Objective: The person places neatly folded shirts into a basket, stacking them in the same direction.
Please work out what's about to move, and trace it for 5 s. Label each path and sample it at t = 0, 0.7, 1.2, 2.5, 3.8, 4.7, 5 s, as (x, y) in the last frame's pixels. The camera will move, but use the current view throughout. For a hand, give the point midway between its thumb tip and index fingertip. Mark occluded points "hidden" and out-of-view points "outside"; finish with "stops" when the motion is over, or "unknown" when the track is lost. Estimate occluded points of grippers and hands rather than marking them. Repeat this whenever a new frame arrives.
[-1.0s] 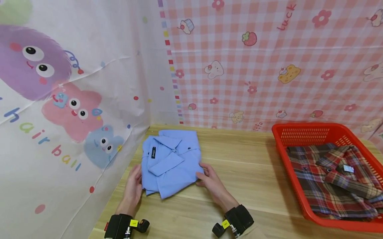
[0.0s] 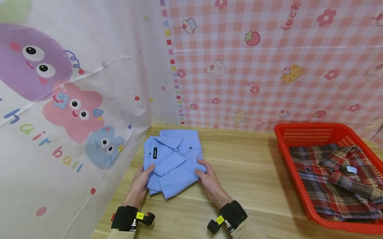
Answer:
folded light blue shirt: (174, 163) (177, 165) (178, 166) (189, 168) (205, 166) (214, 163) (217, 162)
left hand: (151, 162) (157, 165) (155, 166) (164, 163) (179, 158) (186, 153) (188, 152)
right hand: (196, 163) (201, 164) (204, 165) (217, 163) (234, 160) (243, 157) (246, 156)

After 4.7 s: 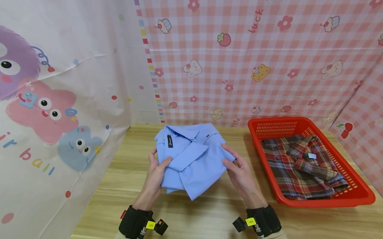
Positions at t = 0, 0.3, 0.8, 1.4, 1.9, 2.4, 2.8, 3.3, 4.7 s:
folded light blue shirt: (193, 157) (195, 157) (199, 155) (203, 155) (208, 154) (213, 153) (218, 153) (225, 152) (246, 153)
left hand: (166, 150) (168, 149) (171, 147) (175, 146) (180, 145) (185, 144) (190, 143) (196, 142) (214, 140)
right hand: (220, 150) (222, 149) (226, 149) (231, 149) (236, 150) (242, 150) (248, 149) (255, 150) (278, 153)

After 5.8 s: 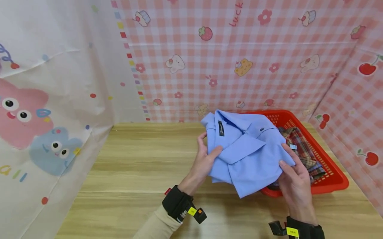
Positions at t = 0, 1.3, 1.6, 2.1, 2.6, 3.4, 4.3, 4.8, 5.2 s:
folded light blue shirt: (247, 149) (266, 150) (269, 150) (276, 151) (280, 153) (286, 151) (290, 152) stops
left hand: (213, 137) (231, 138) (234, 139) (241, 139) (247, 141) (253, 141) (258, 143) (261, 143) (261, 144)
right hand: (276, 149) (297, 150) (300, 150) (306, 151) (310, 155) (316, 155) (319, 158) stops

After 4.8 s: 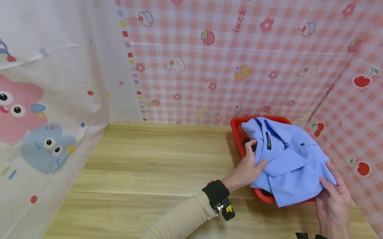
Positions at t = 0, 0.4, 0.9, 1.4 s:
left hand: (259, 148) (259, 149) (261, 150) (262, 156)

